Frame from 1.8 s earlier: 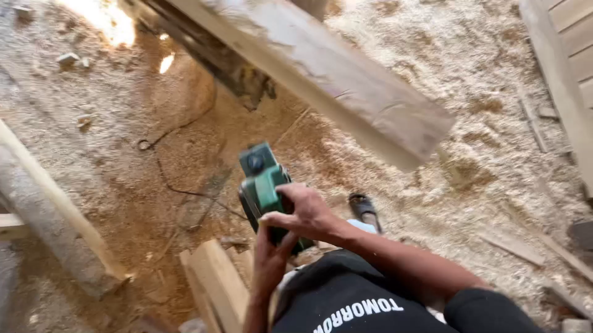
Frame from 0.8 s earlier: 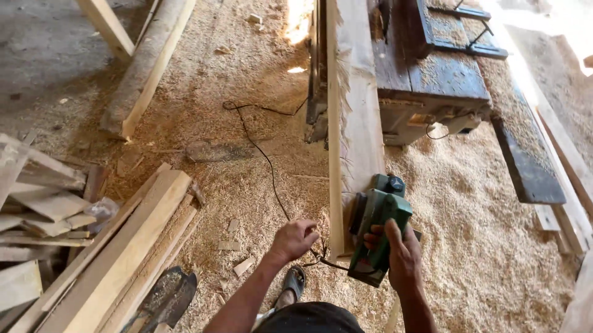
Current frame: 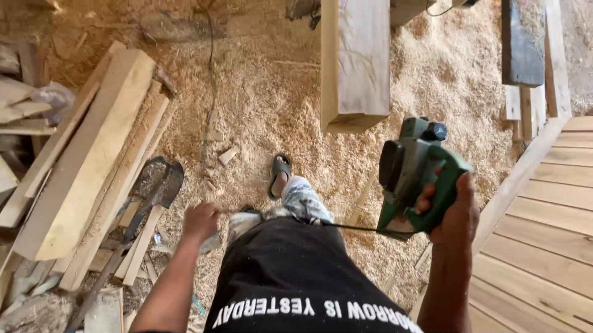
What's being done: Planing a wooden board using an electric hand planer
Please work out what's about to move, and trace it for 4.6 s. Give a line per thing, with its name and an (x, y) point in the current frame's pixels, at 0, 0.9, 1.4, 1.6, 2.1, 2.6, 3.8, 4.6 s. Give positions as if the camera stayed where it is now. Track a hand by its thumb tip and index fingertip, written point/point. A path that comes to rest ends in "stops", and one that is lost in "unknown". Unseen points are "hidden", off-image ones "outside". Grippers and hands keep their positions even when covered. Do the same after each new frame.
green electric hand planer: (419, 176) (380, 53) (390, 146) (383, 135) (360, 7) (385, 151) (374, 122) outside
black power cord: (315, 223) (272, 114) (276, 136) (293, 137) (271, 55) (307, 134) (290, 118) (257, 46)
left hand: (220, 216)/(218, 215) (205, 183)/(209, 187) (234, 187)/(238, 190) (229, 166)/(233, 181) (215, 150)/(222, 151) (232, 154)/(234, 151) (188, 134)/(189, 131) (173, 145)/(175, 136)
right hand: (468, 175)/(436, 172) (404, 36)/(383, 60) (425, 146)/(398, 168) (414, 136)/(389, 150) outside (421, 160)/(395, 159) (402, 124)/(381, 140) outside

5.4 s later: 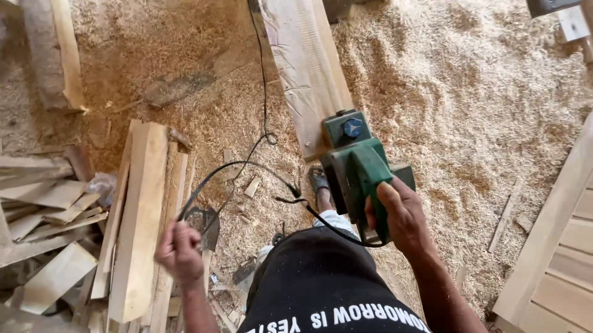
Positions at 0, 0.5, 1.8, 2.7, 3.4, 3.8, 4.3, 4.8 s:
green electric hand planer: (359, 173) (328, 99) (356, 141) (332, 1) (299, 20) outside (310, 142) outside
black power cord: (278, 179) (249, 172) (272, 163) (246, 106) (226, 112) (241, 118) (237, 156) (206, 63)
left hand: (180, 225)/(184, 216) (124, 253)/(120, 242) (172, 204)/(173, 193) (190, 201)/(187, 189) (171, 194)/(169, 184) (183, 224)/(178, 213) (153, 190)/(156, 177) (156, 239)/(150, 228)
right hand: (381, 186)/(370, 199) (342, 86)/(339, 109) (388, 131)/(368, 161) outside outside/(309, 14) outside (331, 135)/(321, 154) outside

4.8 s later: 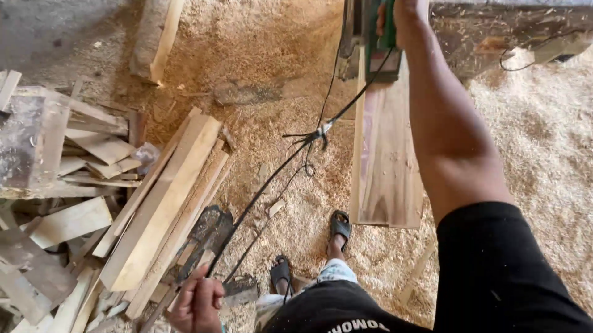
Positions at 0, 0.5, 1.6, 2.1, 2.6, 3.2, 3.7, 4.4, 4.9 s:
green electric hand planer: (380, 32) (417, 271) (422, 192) (444, 218) (423, 39) (410, 241) (421, 239) (447, 87) outside
black power cord: (313, 136) (305, 240) (316, 220) (339, 221) (308, 143) (325, 214) (331, 226) (319, 151) (321, 145)
left hand: (207, 283)/(206, 270) (207, 259)/(212, 251) (203, 251)/(204, 241) (231, 235)/(234, 222) (189, 250)/(191, 234) (225, 205)/(230, 196) (227, 206)/(233, 195) (195, 200)/(198, 186) unknown
right hand: outside/(380, 14) (454, 292)/(423, 310) (452, 180)/(428, 206) (467, 220)/(448, 231) outside/(429, 15) (443, 238)/(428, 259) (441, 253)/(427, 261) (465, 65)/(451, 89) outside

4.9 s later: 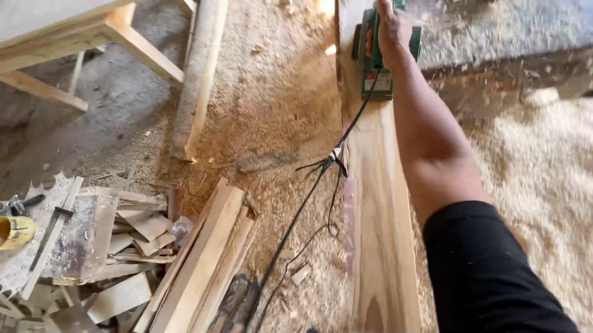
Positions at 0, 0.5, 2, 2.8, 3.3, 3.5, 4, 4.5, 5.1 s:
green electric hand planer: (377, 48) (397, 133) (401, 169) (385, 163) outside (410, 305) (384, 114) (376, 44) (429, 295)
black power cord: (311, 234) (310, 231) (315, 232) (287, 220) (310, 307) (318, 294) (308, 192) (316, 128) (325, 269)
right hand: outside/(364, 12) (412, 101)/(403, 116) (429, 156)/(412, 165) (415, 142)/(399, 166) outside (455, 332)/(427, 318) (406, 85)/(392, 103) (382, 12)/(381, 20) (468, 320)/(438, 325)

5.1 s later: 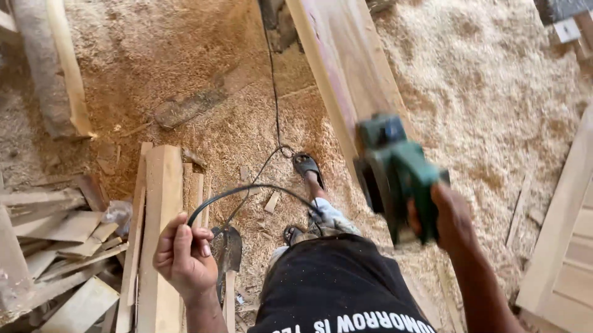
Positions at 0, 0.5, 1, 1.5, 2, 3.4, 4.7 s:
green electric hand planer: (396, 178) (392, 187) (306, 24) (405, 150) (439, 157) (449, 156) (441, 140)
black power cord: (296, 197) (312, 210) (249, 136) (308, 199) (350, 184) (353, 182) (336, 149)
left hand: (184, 228)/(184, 215) (190, 243)/(188, 231) (140, 278)/(135, 267) (189, 247)/(188, 235) (227, 213)/(229, 202) (223, 189)/(223, 178) (199, 145)/(198, 137)
right hand: (433, 182)/(409, 199) (419, 189)/(403, 205) outside/(303, 17) (436, 146)/(419, 177) (453, 158)/(440, 179) (487, 159)/(461, 186) (469, 143)/(448, 159)

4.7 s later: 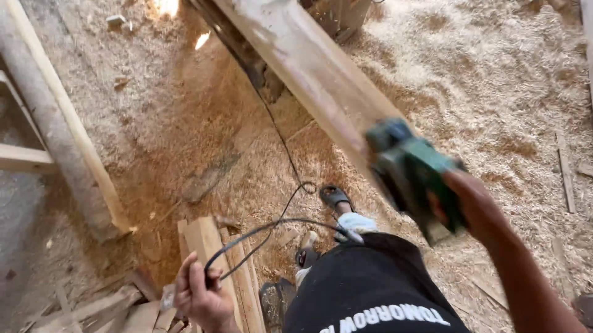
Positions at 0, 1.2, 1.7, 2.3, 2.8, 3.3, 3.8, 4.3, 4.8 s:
green electric hand planer: (415, 179) (390, 113) (374, 134) (378, 135) (353, 141) (354, 149) (353, 137) (412, 152) (486, 273)
black power cord: (320, 223) (326, 198) (288, 182) (288, 182) (288, 182) (288, 182) (288, 182) (360, 218) (379, 259)
clump of wood shavings: hidden (391, 93) (391, 93) (358, 112) (320, 127) (314, 129) (241, 92) hidden hidden
left hand: (194, 268)/(191, 260) (206, 208)/(206, 197) (276, 155)/(276, 145) (359, 123)/(344, 118) (324, 136)/(312, 139) (309, 137)/(310, 141) (215, 105)/(204, 116) (338, 225)/(328, 184) (373, 261)/(376, 231)
right hand: (441, 175)/(431, 193) (378, 151)/(377, 116) (344, 182)/(346, 142) (351, 170)/(341, 136) (341, 183)/(327, 158) (333, 183)/(326, 159) (335, 177)/(325, 153) (428, 168)/(428, 165) (503, 311)/(519, 311)

